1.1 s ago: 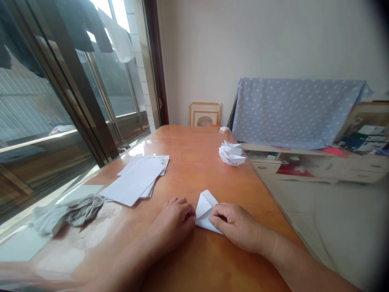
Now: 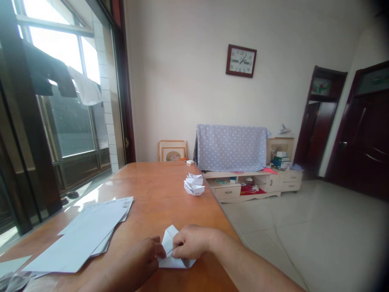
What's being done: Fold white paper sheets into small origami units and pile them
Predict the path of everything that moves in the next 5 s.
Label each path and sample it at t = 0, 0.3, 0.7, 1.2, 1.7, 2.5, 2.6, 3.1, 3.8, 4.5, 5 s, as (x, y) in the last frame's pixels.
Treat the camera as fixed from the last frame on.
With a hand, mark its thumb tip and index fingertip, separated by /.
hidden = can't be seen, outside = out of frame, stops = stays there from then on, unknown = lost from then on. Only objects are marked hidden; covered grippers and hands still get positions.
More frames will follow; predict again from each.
left hand: (154, 263)/(167, 266) (158, 256)/(163, 260) (156, 258)/(165, 258) (156, 257)/(166, 258) (159, 260)/(164, 260) (155, 258)/(165, 259) (157, 258)/(164, 260) (159, 264)/(162, 260) (159, 262)/(169, 259) stops
right hand: (178, 259)/(180, 261) (179, 259)/(181, 262) (181, 257)/(180, 264) (181, 254)/(183, 263) (178, 252)/(177, 260) (179, 247)/(182, 253) (179, 247)/(182, 252) (179, 248)/(182, 252) (179, 246)/(182, 250) (175, 256)/(173, 260) outside/(168, 268)

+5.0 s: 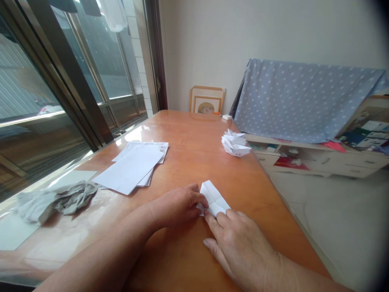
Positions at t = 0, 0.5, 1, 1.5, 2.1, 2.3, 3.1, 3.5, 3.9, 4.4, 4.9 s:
folded white paper: (213, 201) (214, 203) (214, 203) (216, 206) (217, 207) (217, 206) (216, 207) (213, 207) (215, 225) (211, 229) (209, 214)
left hand: (200, 212)/(211, 213) (201, 213)/(208, 213) (199, 213)/(208, 213) (198, 212)/(205, 212) (208, 213)/(205, 208) (206, 214)/(204, 207) (195, 213)/(199, 208) (194, 212)/(195, 202) (195, 209)/(197, 203) (196, 207)/(198, 205) (203, 187)/(200, 197)
right hand: (208, 241)/(206, 219) (205, 245)/(206, 219) (208, 246)/(209, 217) (229, 248)/(230, 230) (235, 251)/(233, 226) (235, 252)/(233, 226) (225, 201)/(223, 206) (212, 188)/(207, 174) (216, 194)/(215, 189) (219, 210)/(213, 193) (220, 196)/(215, 186)

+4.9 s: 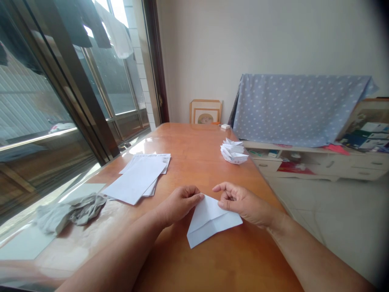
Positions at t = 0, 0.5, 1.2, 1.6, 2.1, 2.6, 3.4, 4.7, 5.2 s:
folded white paper: (210, 220) (213, 227) (213, 228) (213, 227) (213, 227) (206, 215) (213, 211) stops
left hand: (204, 195)/(201, 204) (211, 199)/(207, 208) (207, 196)/(205, 207) (210, 203)/(207, 205) (210, 198)/(207, 206) (207, 191)/(202, 198) (201, 209)/(214, 205) (213, 225)/(212, 211) (214, 227)/(213, 211)
right hand: (219, 203)/(214, 193) (208, 213)/(211, 222) (210, 215)/(211, 224) (209, 213)/(211, 222) (209, 213)/(212, 222) (214, 215)/(220, 224) (216, 200)/(218, 203) (231, 222)/(216, 199) (230, 222)/(215, 208)

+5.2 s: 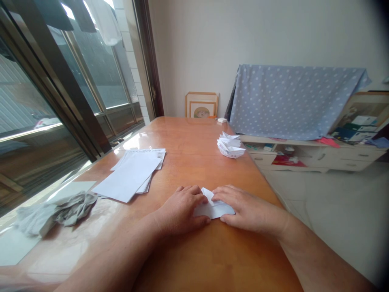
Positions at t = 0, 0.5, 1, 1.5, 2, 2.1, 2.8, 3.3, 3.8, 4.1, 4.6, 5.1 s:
left hand: (210, 222)/(209, 206) (206, 213)/(205, 212) (206, 218)/(203, 213) (190, 213)/(193, 215) (192, 205)/(196, 201) (192, 205)/(197, 200) (198, 216)/(209, 217) (197, 217)/(205, 222) (203, 217)/(213, 218) (205, 214)/(209, 222) (203, 214)/(206, 218) (201, 217)/(211, 218)
right hand: (226, 217)/(212, 204) (222, 220)/(213, 209) (222, 212)/(214, 212) (222, 209)/(218, 212) (219, 201)/(219, 201) (220, 201)/(219, 200) (219, 201)/(219, 200) (231, 195)/(230, 197) unknown

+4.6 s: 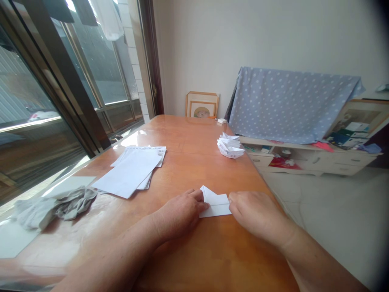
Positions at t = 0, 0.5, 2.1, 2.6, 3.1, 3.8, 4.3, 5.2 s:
right hand: (236, 204)/(238, 213) (219, 198)/(226, 204) stops

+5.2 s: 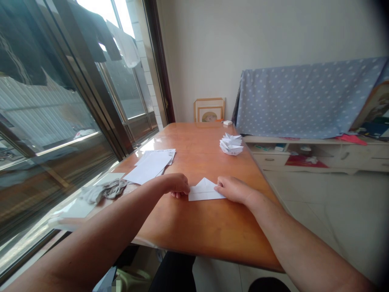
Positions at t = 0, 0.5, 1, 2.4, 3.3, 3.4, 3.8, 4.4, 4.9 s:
left hand: (187, 196)/(184, 196) (189, 186)/(189, 184) (198, 191)/(200, 190) unknown
right hand: (216, 188)/(221, 190) (216, 187)/(222, 191) (211, 190)/(221, 188) (218, 163)/(220, 161) (219, 187)/(214, 187) (219, 193)/(214, 194) (213, 189)/(217, 193) (214, 189)/(216, 191) (213, 189)/(217, 190)

